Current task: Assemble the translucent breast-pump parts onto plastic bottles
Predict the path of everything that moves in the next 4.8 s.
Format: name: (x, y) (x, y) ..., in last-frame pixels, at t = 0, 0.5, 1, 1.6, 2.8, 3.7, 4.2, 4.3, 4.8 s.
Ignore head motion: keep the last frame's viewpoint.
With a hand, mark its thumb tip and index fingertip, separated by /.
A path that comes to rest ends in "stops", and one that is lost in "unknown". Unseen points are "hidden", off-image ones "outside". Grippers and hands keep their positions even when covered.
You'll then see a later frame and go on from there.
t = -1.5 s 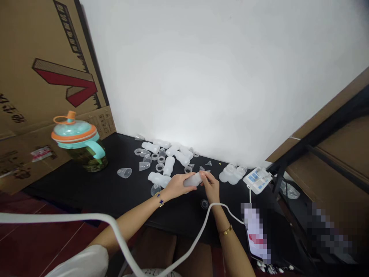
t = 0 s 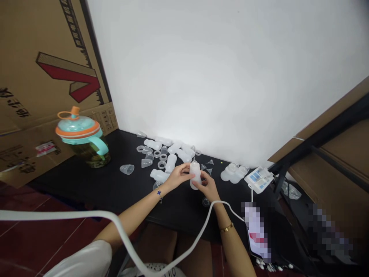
translucent plastic bottle with nipple top: (195, 175) (201, 172) (202, 172) (204, 171) (205, 170) (207, 172) (201, 177) stops
clear plastic bottle cap: (146, 162) hidden hidden (167, 158) (177, 163) (177, 164) (182, 165) (184, 167) (183, 162)
left hand: (195, 175)/(195, 165) (149, 158)/(152, 152) (148, 162)/(147, 154) (170, 153)/(171, 150) (176, 160)/(179, 155) (178, 169)/(180, 156) (184, 169)/(187, 160) (186, 170)/(189, 162) (183, 161)/(185, 157)
right hand: (193, 182)/(195, 171) (199, 175)/(199, 169) (200, 174)/(200, 169) (204, 174)/(202, 167) (207, 170)/(201, 170) (208, 171)/(202, 169) (204, 174)/(196, 172) stops

